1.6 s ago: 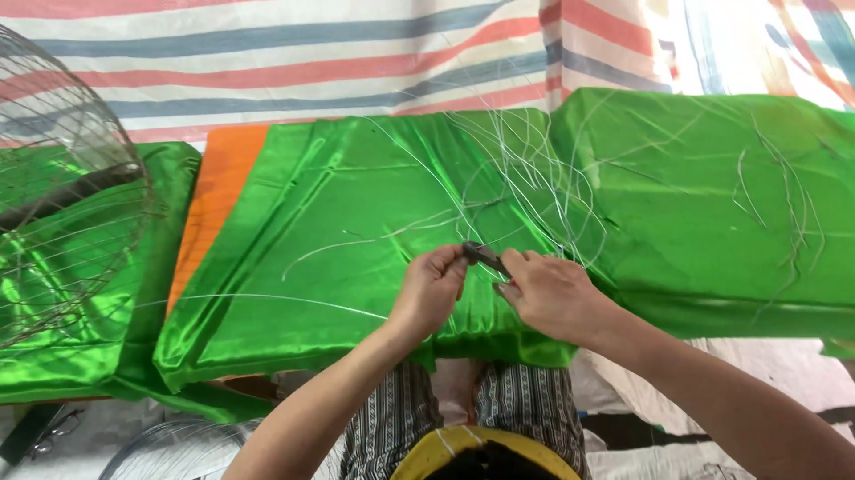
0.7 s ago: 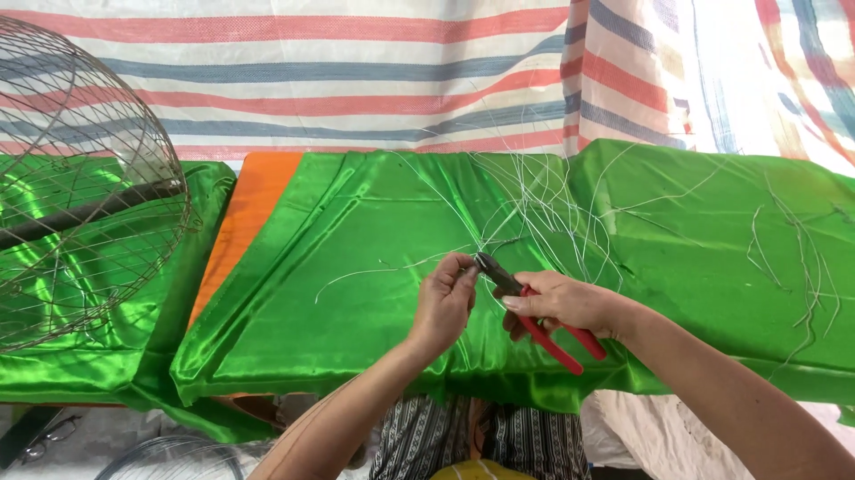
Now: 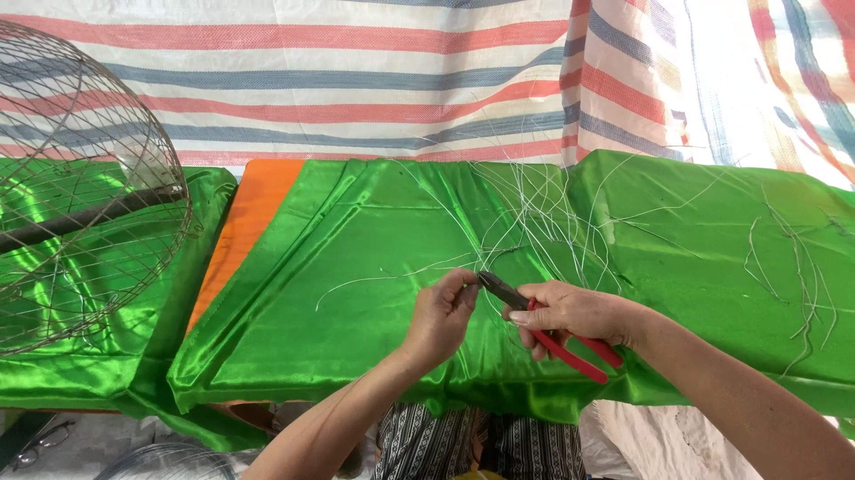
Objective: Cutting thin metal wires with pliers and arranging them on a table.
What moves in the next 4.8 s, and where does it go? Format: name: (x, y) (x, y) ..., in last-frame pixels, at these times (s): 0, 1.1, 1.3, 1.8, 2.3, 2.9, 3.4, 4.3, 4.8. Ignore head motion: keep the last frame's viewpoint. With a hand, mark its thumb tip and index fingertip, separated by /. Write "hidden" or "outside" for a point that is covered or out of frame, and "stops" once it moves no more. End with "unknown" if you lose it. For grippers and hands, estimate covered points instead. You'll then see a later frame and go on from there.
red-handled pliers: (541, 324) (538, 312) (536, 308) (528, 289) (544, 301) (528, 335) (533, 345) (536, 315) (547, 311)
long thin metal wire: (477, 276) (480, 278) (481, 272) (474, 266) (473, 285) (473, 300) stops
left hand: (474, 293)/(483, 288) (475, 290)/(487, 289) (474, 283)/(486, 285) (473, 273)/(482, 280) (477, 293)/(481, 288) (468, 306)/(476, 301) (473, 310)/(482, 314) stops
right hand: (509, 320)/(517, 329) (515, 322)/(523, 325) (513, 320)/(527, 319) (519, 300)/(522, 287) (541, 308)/(533, 285) (503, 346)/(520, 345) (505, 358)/(518, 356) (540, 324)/(513, 286) (534, 312)/(522, 277)

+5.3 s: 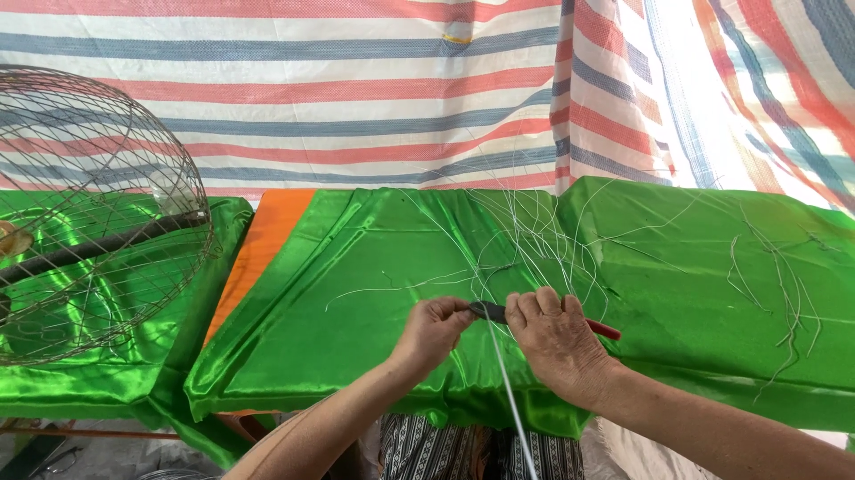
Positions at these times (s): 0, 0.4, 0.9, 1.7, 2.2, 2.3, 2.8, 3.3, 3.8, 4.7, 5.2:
red-handled pliers: (538, 320) (534, 324) (521, 331) (508, 389) (512, 359) (509, 348) (528, 334) (530, 337) (520, 350) (521, 387) (508, 368)
long thin metal wire: (477, 308) (476, 305) (473, 298) (460, 321) (458, 313) (458, 305) (467, 308) (465, 315) (469, 333) (444, 363) (448, 307)
left hand: (470, 314)/(480, 317) (473, 312)/(483, 313) (469, 306)/(472, 303) (457, 336)/(469, 299) (452, 317)/(458, 305) (453, 312)/(458, 312) (459, 315)/(470, 314) (462, 322)/(471, 323) (462, 337)/(470, 342) (436, 365)/(442, 381) (444, 305)/(448, 318)
right hand: (535, 321)/(517, 296) (534, 329)/(514, 310) (505, 346)/(506, 336) (497, 391)/(477, 400) (486, 370)/(491, 372) (489, 360)/(495, 360) (523, 341)/(520, 317) (525, 340)/(524, 318) (529, 362)/(516, 366) (492, 406)/(502, 407) (479, 351)/(478, 361)

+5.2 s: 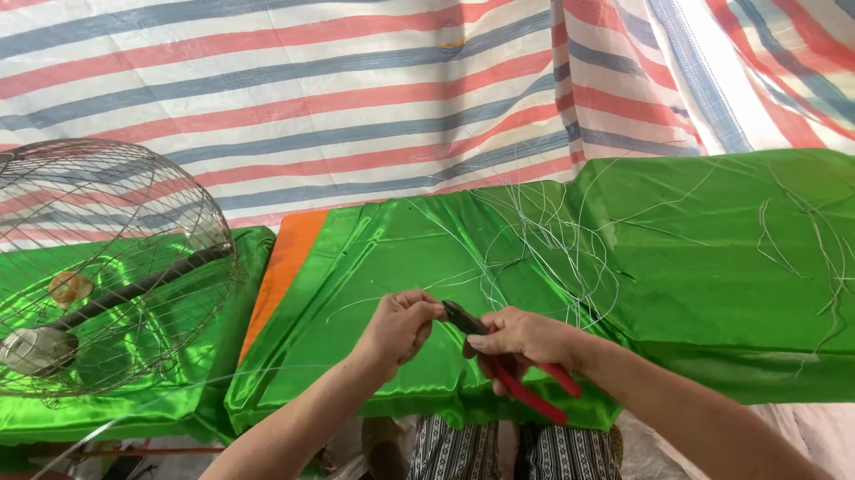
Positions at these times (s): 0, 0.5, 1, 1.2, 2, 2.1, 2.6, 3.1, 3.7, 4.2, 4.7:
red-handled pliers: (505, 360) (496, 363) (492, 357) (504, 376) (507, 395) (506, 397) (516, 356) (514, 287) (511, 284) (515, 318) (513, 314)
long thin metal wire: (442, 307) (448, 304) (459, 302) (458, 317) (468, 340) (468, 339) (472, 298) (468, 260) (468, 269) stops
left hand: (439, 305)/(444, 318) (444, 301)/(446, 304) (448, 303)/(456, 306) (453, 323)/(468, 315) (460, 342)/(479, 344) (459, 338)/(474, 343) (468, 294)/(468, 305) (464, 257)/(471, 264) (463, 274)/(468, 274) stops
right hand: (474, 346)/(475, 356) (467, 334)/(461, 355) (469, 324)/(462, 349) (480, 347)/(471, 372) (503, 372)/(483, 405) (502, 370)/(479, 401) (492, 323)/(486, 347) (486, 284)/(496, 293) (511, 302)/(513, 310) (489, 318)/(497, 320) (484, 312)/(492, 312)

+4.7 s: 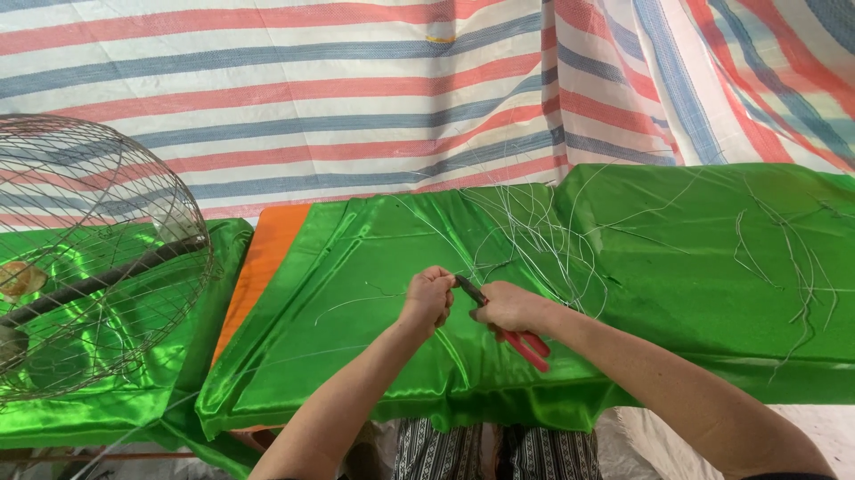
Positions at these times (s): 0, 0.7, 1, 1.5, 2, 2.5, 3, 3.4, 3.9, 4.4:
red-handled pliers: (504, 321) (511, 309) (522, 316) (525, 324) (527, 329) (528, 355) stops
long thin metal wire: (456, 279) (463, 287) (449, 275) (446, 267) (462, 262) (474, 255) (484, 268) (496, 289) (540, 342) (536, 330)
left hand: (449, 277)/(454, 281) (459, 288)/(464, 290) (446, 273)/(451, 278) (439, 268)/(444, 278) (458, 260)/(462, 271) (454, 258)/(459, 266) (465, 268)/(466, 282) (486, 292)/(486, 307) (573, 360)/(564, 374) (528, 332)/(531, 348)
right hand: (474, 319)/(482, 319) (499, 314)/(505, 326) (496, 318)/(509, 326) (511, 323)/(519, 311) (513, 333)/(524, 315) (543, 270)/(542, 260) (542, 215)/(526, 220) (551, 179)/(533, 181) (452, 290)/(435, 306) (538, 212)/(520, 210)

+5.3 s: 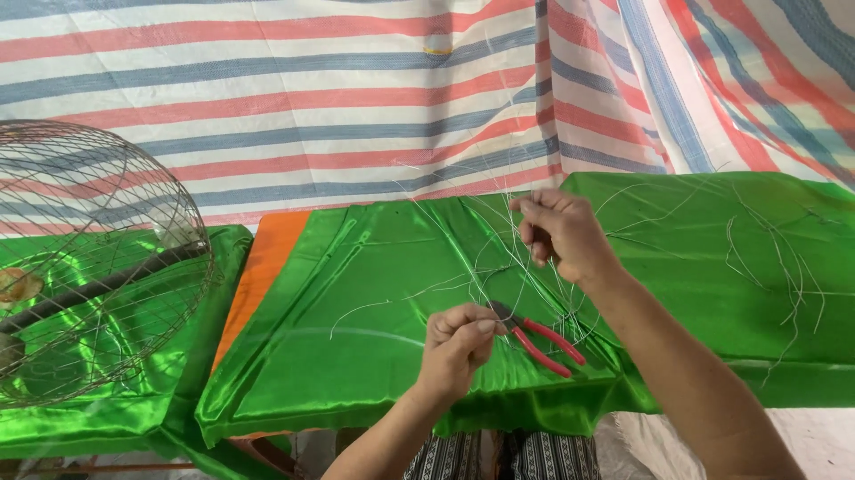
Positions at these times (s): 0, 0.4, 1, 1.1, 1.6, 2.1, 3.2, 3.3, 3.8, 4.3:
long thin metal wire: (505, 323) (483, 327) (470, 323) (473, 333) (498, 358) (511, 336) (515, 349) (517, 356) (514, 363) (519, 382)
left hand: (489, 322)/(501, 333) (470, 328)/(483, 337) (464, 329)/(461, 340) (465, 336)/(470, 348) (486, 370)/(491, 392) (513, 345)/(522, 351) (505, 350)/(505, 371) (508, 361)/(505, 379) (503, 369)/(497, 383) (514, 380)/(510, 392)
right hand: (524, 209)/(511, 212) (521, 213)/(539, 158) (491, 338)/(478, 328) (493, 345)/(499, 344) (511, 350)/(533, 352) (508, 324)/(522, 332) (528, 364)/(520, 359) (531, 367)/(524, 365) (535, 377)/(524, 368) (519, 395)/(516, 404)

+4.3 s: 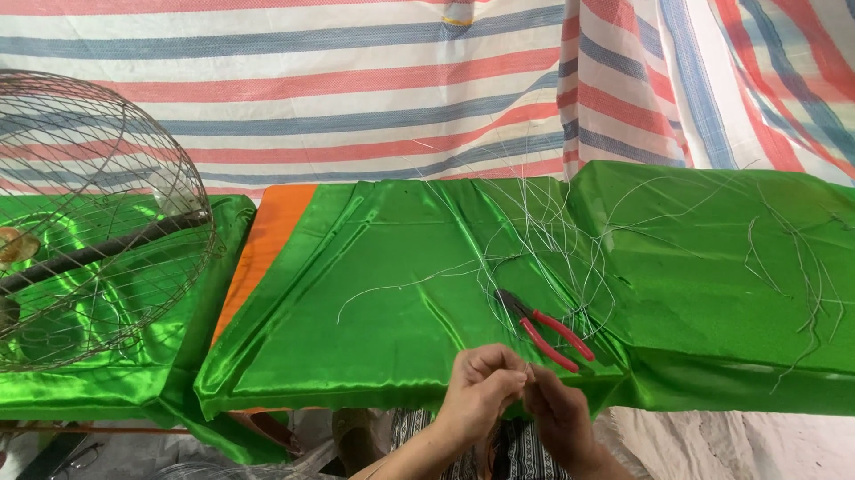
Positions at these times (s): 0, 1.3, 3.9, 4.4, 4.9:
long thin metal wire: (528, 376) (515, 365) hidden hidden (469, 333)
left hand: (524, 375)/(520, 387) (496, 362)/(494, 373) unknown
right hand: (525, 388)/(521, 397) (547, 381)/(551, 410) (575, 289)/(572, 293) unknown

